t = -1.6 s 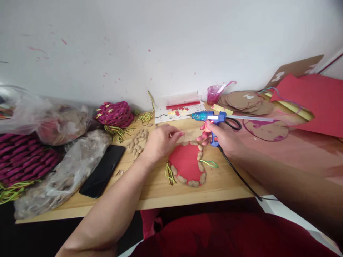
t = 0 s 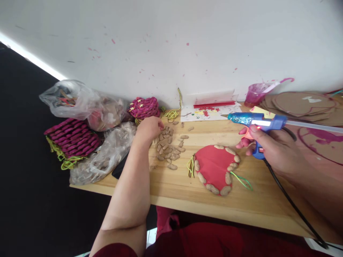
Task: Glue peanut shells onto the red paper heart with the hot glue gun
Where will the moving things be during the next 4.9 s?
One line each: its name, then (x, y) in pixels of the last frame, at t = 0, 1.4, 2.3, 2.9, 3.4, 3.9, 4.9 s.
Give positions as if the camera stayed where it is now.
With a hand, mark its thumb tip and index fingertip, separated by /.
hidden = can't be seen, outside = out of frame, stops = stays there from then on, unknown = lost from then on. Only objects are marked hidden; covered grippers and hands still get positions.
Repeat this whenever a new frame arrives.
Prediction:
peanut shell: hidden hidden (176, 125) (181, 127) (182, 126) (198, 132) (205, 131)
left hand: (159, 129)/(162, 129) (157, 133)/(159, 133) (177, 127)/(178, 127) (178, 131)/(180, 131) (183, 128)/(183, 128) (199, 133)/(195, 133) (206, 133)/(202, 132)
right hand: (248, 125)/(242, 134) (248, 125)/(244, 135) (250, 125)/(244, 134) (249, 125)/(245, 135) (250, 126)/(245, 136) (252, 126)/(247, 137) (254, 128)/(245, 140)

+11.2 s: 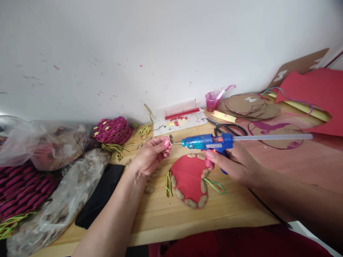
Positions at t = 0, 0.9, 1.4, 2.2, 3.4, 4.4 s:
blue hot glue gun: (211, 143) (214, 132) (211, 134) stops
peanut shell: (171, 139) (180, 152) (185, 157) stops
left hand: (172, 142)/(169, 143) (180, 150)/(180, 150) (179, 157)/(183, 159) (180, 159)/(182, 160) (179, 159)/(181, 162) (178, 158)/(181, 158)
right hand: (205, 151)/(210, 165) (208, 131)/(208, 145) (202, 136)/(204, 146) stops

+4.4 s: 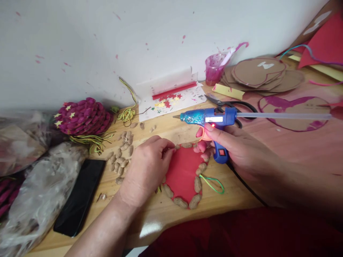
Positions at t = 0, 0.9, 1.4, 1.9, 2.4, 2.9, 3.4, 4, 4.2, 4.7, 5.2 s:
blue hot glue gun: (213, 120) (211, 120) (212, 120) (211, 120) (211, 120) (210, 121) (213, 117) (219, 110) (218, 109) stops
left hand: (169, 149)/(174, 149) (167, 146)/(173, 147) (169, 148)/(173, 149) (169, 147)/(173, 149) (169, 147)/(173, 149) (169, 147)/(174, 149) (169, 146)/(174, 148) (125, 127)/(125, 134) (122, 130)/(126, 131) (120, 136)/(123, 138) (129, 150)/(127, 152)
right hand: (201, 124)/(201, 136) (199, 124)/(202, 136) (200, 125)/(201, 136) (200, 125)/(200, 136) (199, 125)/(200, 135) (200, 126)/(201, 136) (201, 120)/(202, 132) (208, 111)/(206, 122) (207, 111)/(206, 122) (205, 114)/(205, 125) (204, 114)/(207, 122)

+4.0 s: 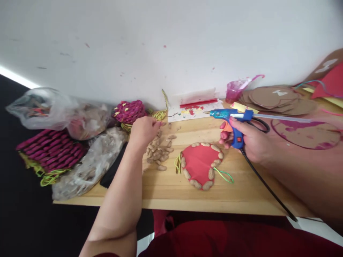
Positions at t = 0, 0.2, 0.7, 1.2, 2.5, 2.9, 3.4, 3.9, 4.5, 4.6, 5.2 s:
left hand: (160, 123)/(157, 128) (157, 125)/(158, 126) (154, 129)/(154, 132) (158, 141)/(156, 142) (153, 133)/(154, 131) (147, 128)/(150, 127) (148, 125)/(151, 124) (149, 127)/(152, 126) (150, 128)/(156, 125) (151, 129)/(157, 126) (153, 125)/(155, 125)

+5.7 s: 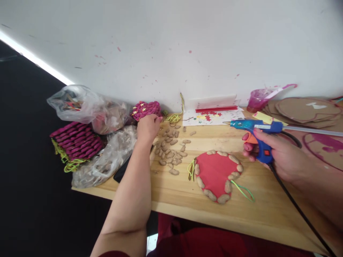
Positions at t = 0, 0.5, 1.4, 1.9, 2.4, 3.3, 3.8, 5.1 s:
blue hot glue gun: (259, 130) (258, 130) (258, 130) (259, 131) (260, 131) (256, 133) (252, 135) (250, 137)
peanut shell: hidden hidden hidden hidden (172, 138) (201, 156) (201, 156) (202, 154)
left hand: (160, 118)/(160, 123) (153, 144)/(156, 143) (159, 137)/(158, 137) (157, 139)/(159, 138) (172, 138)/(170, 138) (197, 151)/(192, 152) (189, 154)/(192, 155) (194, 152)/(196, 154)
right hand: (249, 130)/(247, 138) (247, 131)/(246, 137) (248, 130)/(247, 137) (248, 130)/(247, 138) (250, 128)/(247, 140) (248, 131)/(245, 144) (246, 136)/(241, 146) (243, 138)/(240, 149)

